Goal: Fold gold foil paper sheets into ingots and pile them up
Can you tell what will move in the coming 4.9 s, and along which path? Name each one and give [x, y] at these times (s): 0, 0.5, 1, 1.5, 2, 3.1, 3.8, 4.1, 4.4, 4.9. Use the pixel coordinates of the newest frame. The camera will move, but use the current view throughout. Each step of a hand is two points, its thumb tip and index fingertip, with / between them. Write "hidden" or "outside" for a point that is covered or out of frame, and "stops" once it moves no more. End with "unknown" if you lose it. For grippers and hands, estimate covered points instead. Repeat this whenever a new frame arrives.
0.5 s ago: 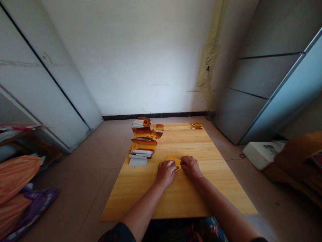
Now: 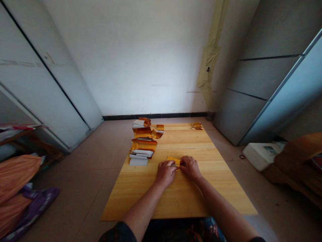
left hand: [174, 170]/[179, 169] [174, 170]/[179, 171] [173, 169]/[174, 171] [170, 168]/[173, 171] [171, 176]/[175, 175] [172, 172]/[172, 174] [170, 176]/[174, 173] stops
right hand: [182, 165]/[181, 165] [184, 165]/[181, 165] [183, 167]/[179, 168] [178, 171]/[175, 172] [178, 175]/[176, 175] [176, 169]/[176, 170] stops

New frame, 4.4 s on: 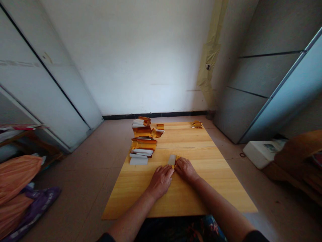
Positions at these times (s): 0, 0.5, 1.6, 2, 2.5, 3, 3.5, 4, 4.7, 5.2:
left hand: [169, 177]/[175, 172] [170, 176]/[174, 174] [171, 176]/[176, 173] [171, 177]/[176, 173] [168, 166]/[170, 167] [169, 165]/[169, 169] [170, 170]/[173, 171] [173, 170]/[174, 170] [172, 175]/[175, 173] [172, 175]/[176, 174]
right hand: [176, 166]/[177, 167] [176, 166]/[176, 167] [180, 168]/[178, 167] [180, 168]/[177, 167] [178, 170]/[177, 172] [178, 172]/[178, 173] [180, 169]/[179, 171] [180, 169]/[177, 168] [180, 166]/[180, 168] [179, 165]/[180, 165]

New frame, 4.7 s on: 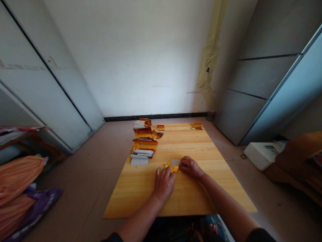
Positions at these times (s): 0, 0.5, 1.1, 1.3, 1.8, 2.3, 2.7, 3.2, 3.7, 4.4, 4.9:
left hand: [172, 176]/[175, 174] [172, 176]/[176, 175] [174, 177]/[177, 171] [174, 176]/[178, 171] [174, 177]/[178, 171] [173, 177]/[177, 171] [173, 177]/[178, 171] [171, 169]/[171, 170] [169, 168]/[171, 169] [171, 170]/[171, 171] [171, 170]/[171, 170]
right hand: [180, 167]/[180, 168] [179, 165]/[180, 166] [180, 165]/[180, 166] [181, 166]/[180, 165] [180, 168]/[179, 164] [177, 168]/[179, 163] [177, 165]/[179, 162] [181, 169]/[179, 169] [179, 173]/[175, 169] [176, 168]/[175, 168] [174, 168]/[175, 168]

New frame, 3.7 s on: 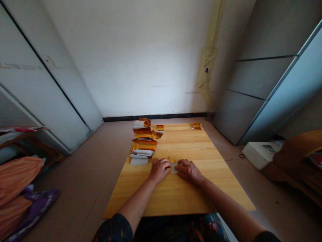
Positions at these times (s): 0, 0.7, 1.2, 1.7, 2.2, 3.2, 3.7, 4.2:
right hand: [179, 173]/[175, 168] [175, 168]/[175, 168] [173, 168]/[175, 167] [172, 168]/[173, 167] [172, 169]/[173, 166] [178, 165]/[176, 164] [178, 165]/[176, 167] [177, 171]/[176, 172]

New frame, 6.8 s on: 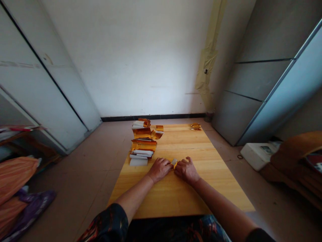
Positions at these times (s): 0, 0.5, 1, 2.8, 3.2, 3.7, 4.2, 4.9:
left hand: [171, 169]/[173, 167] [172, 168]/[173, 166] [167, 165]/[172, 163] [168, 160]/[172, 157] [168, 161]/[173, 159] [169, 161]/[174, 162] [173, 163]/[175, 165] [173, 166]/[176, 162]
right hand: [176, 169]/[177, 171] [178, 168]/[177, 169] [181, 164]/[181, 166] [180, 163]/[182, 161] [181, 163]/[182, 161] [180, 162]/[182, 161] [184, 164]/[183, 164] [179, 162]/[176, 163]

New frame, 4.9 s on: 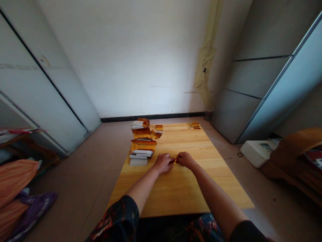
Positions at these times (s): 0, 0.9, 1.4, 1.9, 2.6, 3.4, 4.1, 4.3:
left hand: [173, 165]/[176, 161] [168, 164]/[173, 162] [170, 163]/[170, 160] [168, 161]/[170, 162] [167, 162]/[170, 161] [167, 162]/[170, 161] [166, 162]/[167, 162] [165, 162]/[166, 163]
right hand: [179, 161]/[176, 162] [178, 160]/[176, 162] [178, 161]/[176, 157] [179, 161]/[177, 160] [170, 164]/[176, 157] [183, 162]/[180, 161] [173, 160]/[170, 160] [172, 162]/[170, 160]

